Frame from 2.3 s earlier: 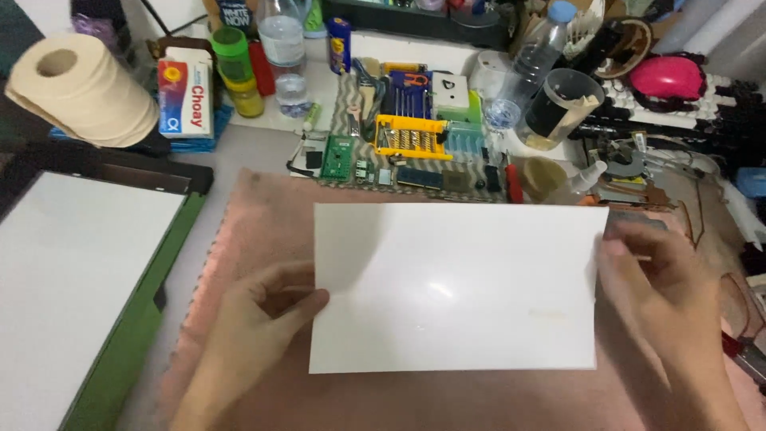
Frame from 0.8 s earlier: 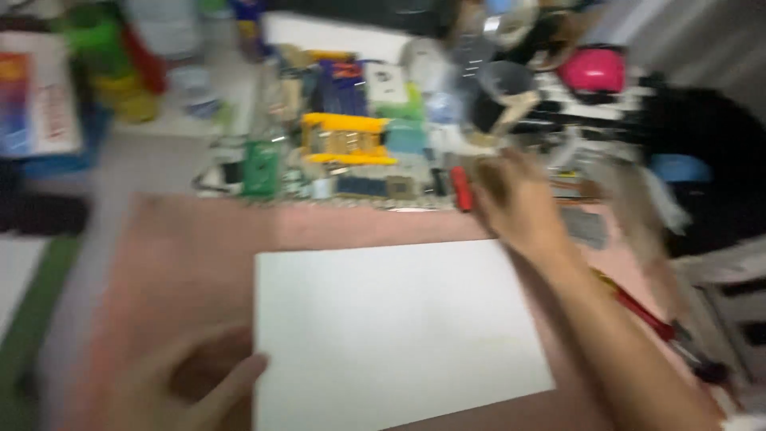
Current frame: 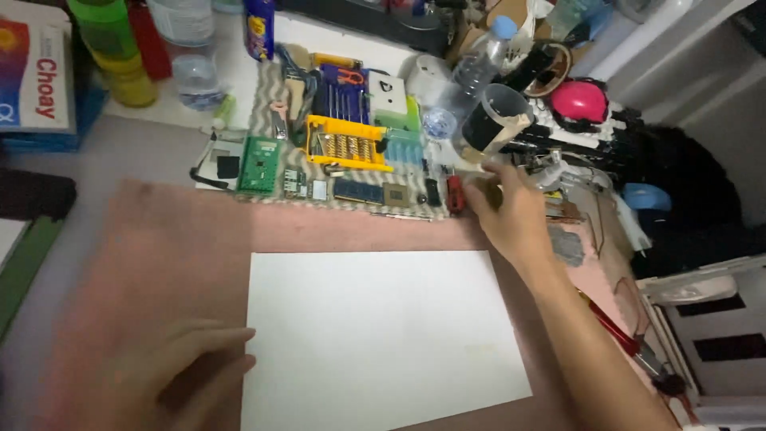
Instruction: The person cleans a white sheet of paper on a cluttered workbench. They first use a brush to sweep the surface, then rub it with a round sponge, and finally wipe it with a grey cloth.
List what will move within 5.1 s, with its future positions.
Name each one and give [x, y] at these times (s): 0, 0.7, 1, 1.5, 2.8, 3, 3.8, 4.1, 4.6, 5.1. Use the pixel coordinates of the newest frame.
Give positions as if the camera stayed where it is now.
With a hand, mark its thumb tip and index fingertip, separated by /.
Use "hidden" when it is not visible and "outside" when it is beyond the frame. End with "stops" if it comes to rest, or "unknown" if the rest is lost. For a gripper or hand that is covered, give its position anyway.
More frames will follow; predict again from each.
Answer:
round olive-brown sponge: [488, 192] [309, 273] [265, 275] [267, 283] [284, 298] [286, 307] [279, 418] outside [315, 290] [305, 349]
left hand: [287, 342]/[293, 318] [261, 351]/[242, 326] [264, 354]/[235, 266] [262, 352]/[239, 264] [269, 341]/[272, 257] [252, 338]/[276, 262] [270, 298]/[270, 259] [268, 301]/[267, 256] [278, 302]/[278, 276] [278, 302]/[278, 280]
right hand: [474, 187]/[489, 166] [314, 297]/[296, 268] [256, 303]/[238, 276] [261, 316]/[241, 276] [261, 335]/[241, 308] [261, 346]/[241, 318] outside/[229, 429] outside [298, 307]/[287, 264] [295, 383]/[269, 348]

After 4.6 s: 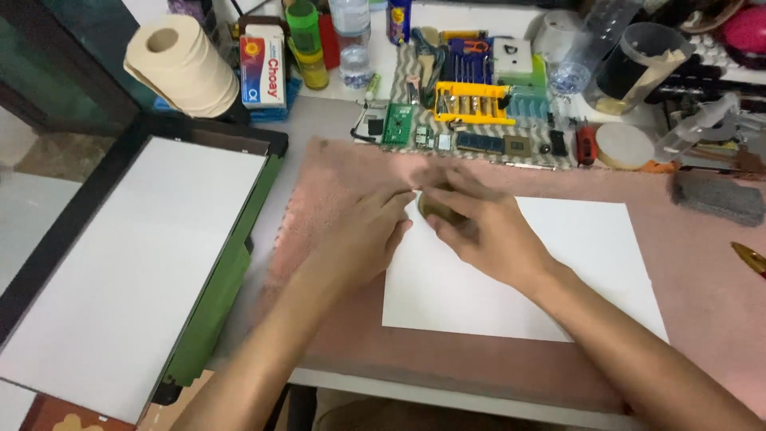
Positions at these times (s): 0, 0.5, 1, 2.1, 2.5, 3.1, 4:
round olive-brown sponge: [443, 206] [434, 250] [480, 258] [515, 218] [505, 236] [544, 221] [573, 220]
left hand: [412, 221]/[412, 205] [411, 226]/[411, 210] [424, 222]/[425, 205] [468, 228]/[473, 210] [471, 232]/[472, 207] [496, 231]/[502, 211] [523, 238]/[528, 217]
right hand: [428, 220]/[421, 187] [425, 275]/[406, 248] [475, 282]/[459, 230] [502, 243]/[497, 204] [491, 250]/[477, 224] [526, 238]/[520, 209] [554, 234]/[552, 207]

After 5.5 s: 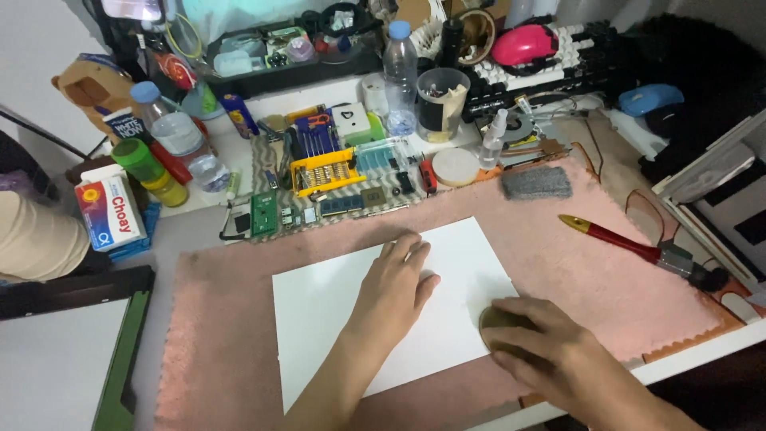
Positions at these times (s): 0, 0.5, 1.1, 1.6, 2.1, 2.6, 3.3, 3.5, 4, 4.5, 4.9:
round olive-brown sponge: [506, 329] [377, 350] [410, 361] [472, 316] [300, 362] [495, 300] [306, 317] [322, 326] [305, 335] [300, 339] [299, 326]
left hand: [435, 275]/[427, 247] [307, 310]/[300, 309] [289, 344]/[288, 304] [298, 375]/[289, 309] [302, 421]/[283, 305] [307, 430]/[287, 309] [305, 398]/[280, 284] [307, 398]/[278, 285] [308, 394]/[279, 282] stops
right hand: [499, 359]/[486, 336] [383, 381]/[348, 350] [408, 404]/[390, 372] [476, 348]/[448, 314] [289, 406]/[277, 393] [477, 320]/[464, 292] [288, 343]/[279, 319] [320, 354]/[301, 328] [293, 349]/[283, 325] [292, 365]/[292, 357] [295, 355]/[286, 343]

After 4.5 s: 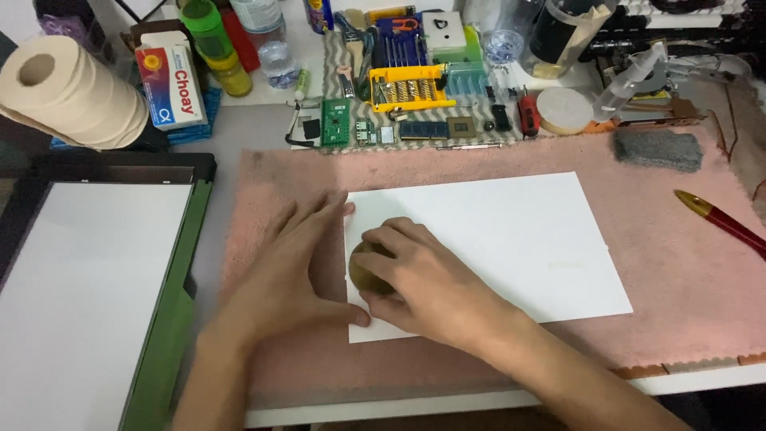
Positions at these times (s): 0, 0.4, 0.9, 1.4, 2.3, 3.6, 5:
round olive-brown sponge: [373, 268] [370, 254] [584, 233] [349, 225] [372, 214] [576, 199] [532, 191]
left hand: [368, 325]/[349, 199] [365, 321]/[350, 205] [366, 321]/[347, 205] [364, 280]/[345, 183] [371, 289]/[356, 243] [491, 299]/[482, 227] [475, 253]/[466, 207]
right hand: [361, 293]/[364, 285] [362, 283]/[355, 269] [565, 245]/[565, 209] [350, 258]/[333, 244] [361, 238]/[358, 220] [556, 215]/[551, 198] [512, 203]/[526, 170]

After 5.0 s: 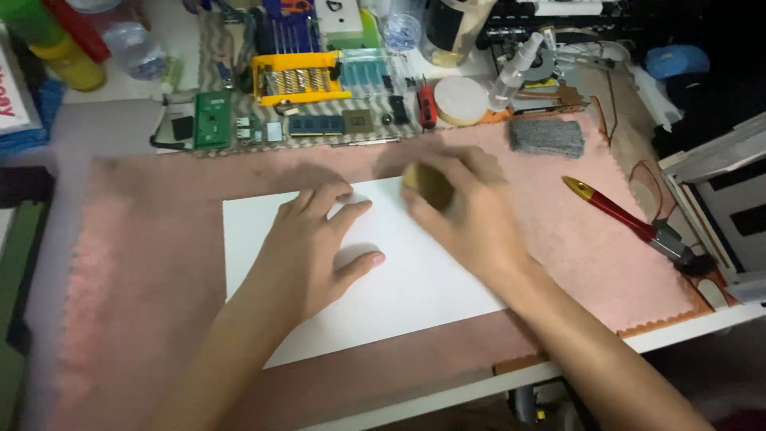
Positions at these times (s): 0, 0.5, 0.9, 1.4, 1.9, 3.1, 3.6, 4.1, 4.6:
round olive-brown sponge: [429, 187] [399, 191] [410, 298] [354, 205] [357, 237] [284, 328] [246, 269] [350, 311] [562, 256]
left hand: [378, 256]/[366, 207] [365, 250]/[360, 208] [366, 248]/[359, 207] [326, 229]/[327, 204] [302, 214]/[303, 193] [230, 217]/[242, 204] [204, 221]/[219, 153] [259, 241]/[257, 221] [223, 231]/[236, 225]
right hand: [409, 201]/[422, 165] [392, 211]/[377, 193] [403, 324]/[390, 292] [347, 223]/[340, 208] [353, 263]/[339, 228] [291, 353]/[262, 326] [252, 299]/[230, 274] [351, 355]/[326, 323] [587, 265]/[565, 232]

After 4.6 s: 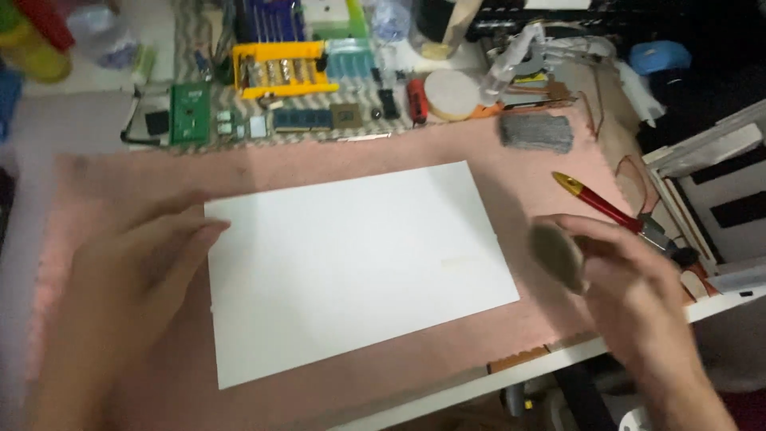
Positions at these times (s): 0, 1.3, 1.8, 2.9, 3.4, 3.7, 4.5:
round olive-brown sponge: [558, 256] [217, 226] [225, 216] [225, 291] [250, 372] [258, 260] [266, 266]
left hand: [207, 237]/[220, 230] [227, 322]/[204, 316] [242, 319]/[214, 287] [225, 310]/[225, 258] [204, 287]/[228, 255] [228, 297]/[235, 256] [233, 295]/[236, 253]
right hand: [583, 265]/[560, 231] [211, 253]/[192, 228] [223, 252]/[196, 222] [233, 335]/[201, 304] [252, 428]/[224, 389] [251, 293]/[229, 260] [263, 298]/[241, 273]

